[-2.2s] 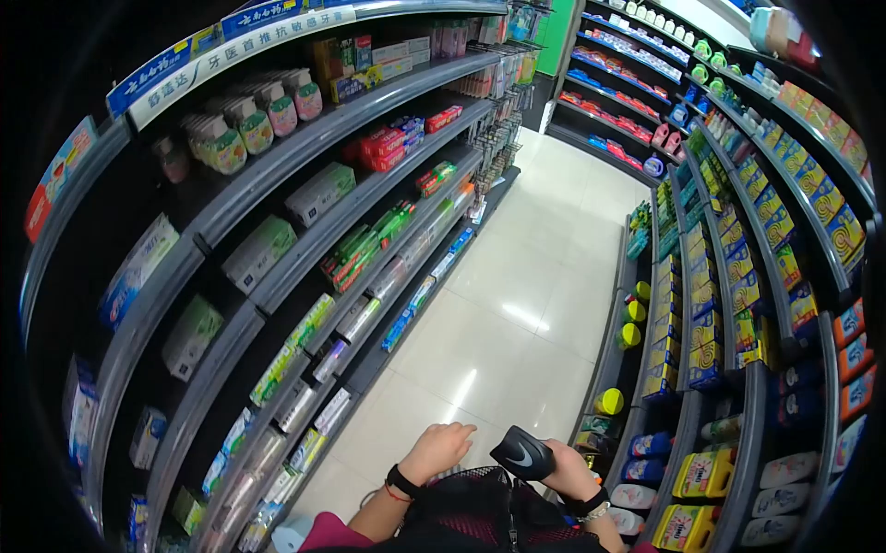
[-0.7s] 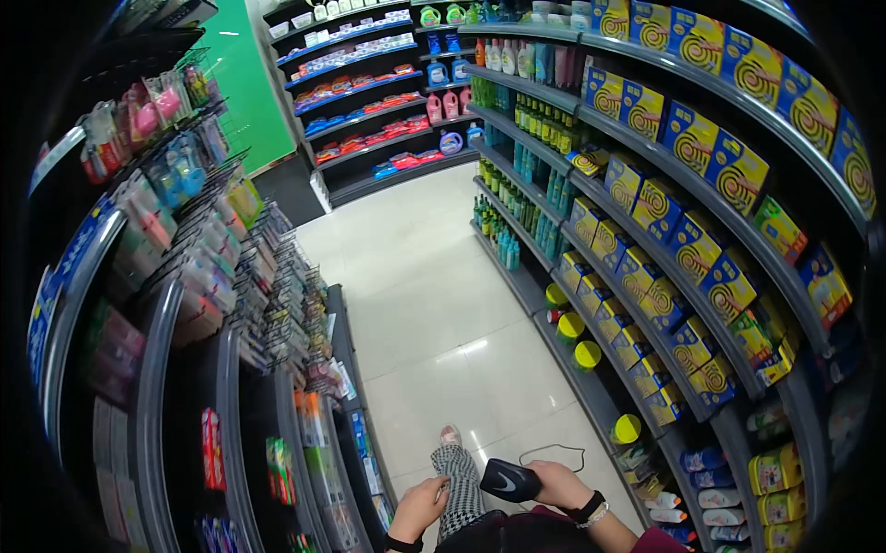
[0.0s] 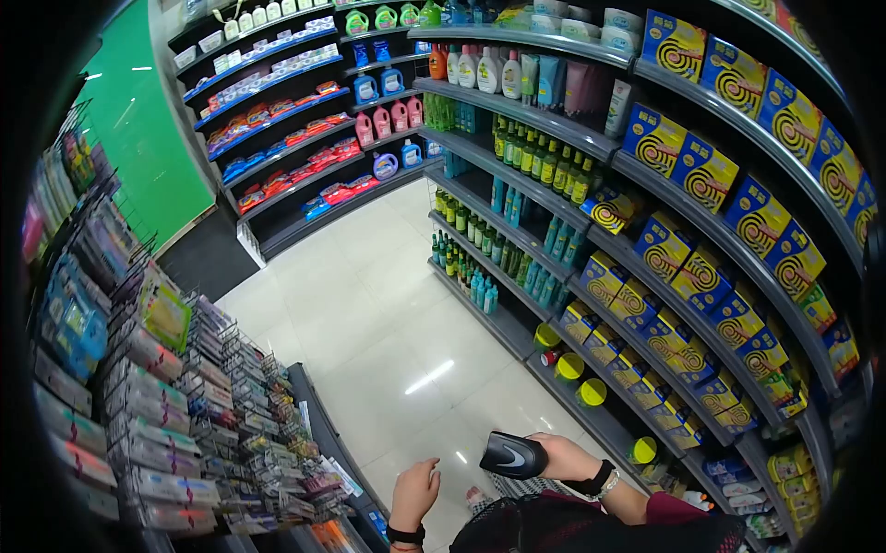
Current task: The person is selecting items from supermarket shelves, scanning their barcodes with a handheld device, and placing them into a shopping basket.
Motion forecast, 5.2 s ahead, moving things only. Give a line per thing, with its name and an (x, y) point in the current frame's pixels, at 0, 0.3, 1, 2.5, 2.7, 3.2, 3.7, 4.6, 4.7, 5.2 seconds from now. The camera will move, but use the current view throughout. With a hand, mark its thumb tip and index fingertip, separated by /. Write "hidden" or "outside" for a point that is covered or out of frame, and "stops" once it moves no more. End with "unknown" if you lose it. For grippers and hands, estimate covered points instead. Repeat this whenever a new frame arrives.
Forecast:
black handheld barcode scanner: (514, 455) (510, 331) (572, 140) (583, 132) (580, 182) (611, 266) (630, 370) (748, 502) (753, 508) hidden
light blue squeeze tube: (550, 79) (550, 79) (550, 79) (529, 63) (566, 106) (638, 216) (693, 317) (778, 443) (782, 448) hidden
left hand: (440, 473)/(438, 462) (432, 402)/(429, 393) (480, 211)/(486, 208) (530, 70)/(525, 57) (553, 102)/(568, 115) (629, 227)/(636, 230) (687, 324)/(684, 330) (775, 454)/(772, 454) (778, 460)/(776, 459) unknown
right hand: (525, 469)/(522, 452) (519, 350)/(518, 323) (549, 145)/(574, 132) (563, 128)/(577, 133) (563, 181)/(590, 183) (596, 268)/(616, 270) (616, 357)/(635, 376) (743, 498)/(745, 507) (748, 509)/(750, 516) unknown

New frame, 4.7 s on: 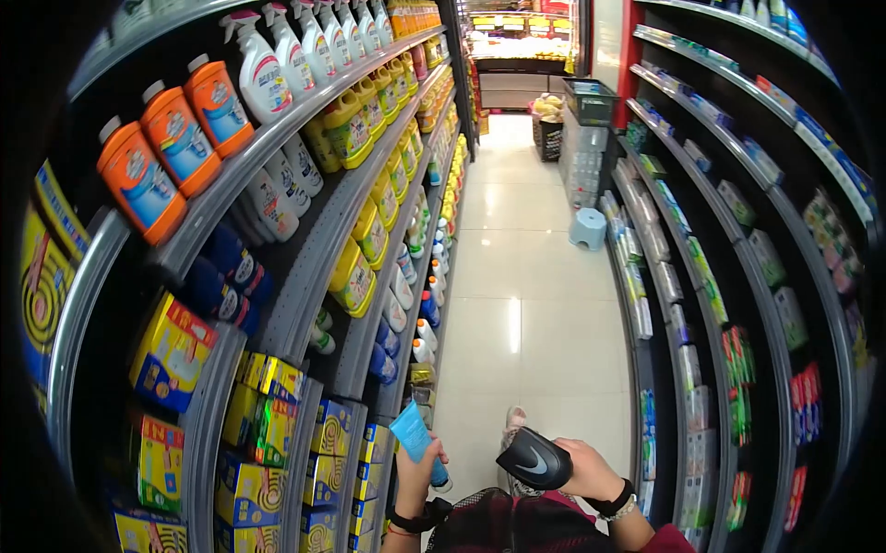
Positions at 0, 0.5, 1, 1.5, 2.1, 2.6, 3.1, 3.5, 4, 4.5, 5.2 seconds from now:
black handheld barcode scanner: (534, 460) (540, 251) (517, 147) (520, 120) (567, 91) (591, 91) (590, 89) (593, 93) (591, 102) (577, 123) (624, 156)
light blue squeeze tube: (415, 440) (446, 236) (456, 144) (471, 114) (535, 74) (576, 63) (602, 90) hidden hidden hidden hidden
left hand: (438, 441)/(435, 439) (462, 244)/(459, 247) (465, 150)/(462, 151) (479, 119)/(475, 121) (539, 78)/(538, 80) (579, 67)/(579, 67) (597, 90)/(602, 90) (608, 80)/(612, 82) (581, 84)/(581, 92) (589, 87)/(587, 92) (647, 132)/(641, 138)
right hand: (543, 478)/(547, 459) (551, 264)/(553, 252) (522, 151)/(524, 147) (524, 122)/(524, 119) (568, 94)/(572, 91) (586, 90)/(594, 92) (585, 88)/(592, 90) (586, 92)/(594, 94) (583, 101)/(590, 103) (568, 121)/(573, 123) (617, 150)/(617, 154)

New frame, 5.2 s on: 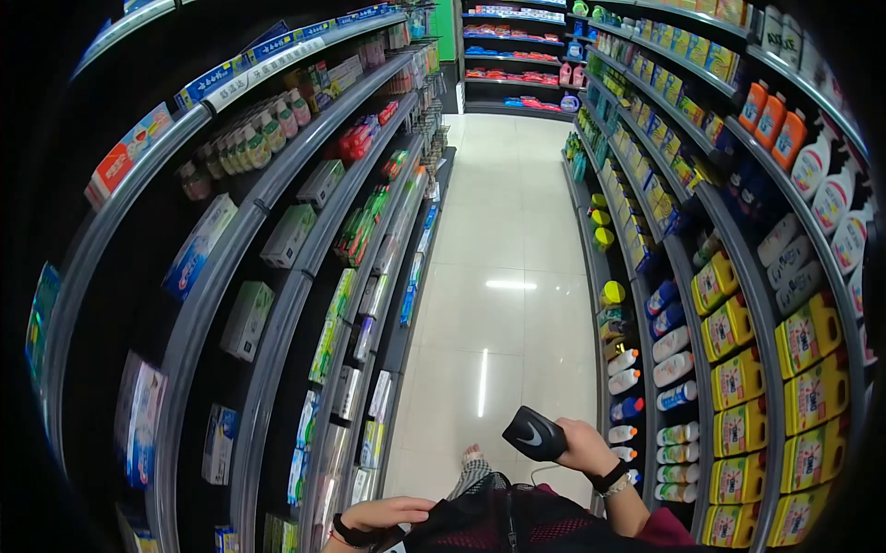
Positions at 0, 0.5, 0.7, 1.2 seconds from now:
black handheld barcode scanner: (534, 434) (531, 363) (539, 322) (583, 248)
left hand: (427, 512)/(445, 510) (438, 426)/(450, 437) (474, 365)/(472, 383) (566, 238)/(566, 240)
right hand: (546, 451)/(551, 436) (546, 374)/(545, 361) (551, 330)/(553, 320) (593, 258)/(593, 251)

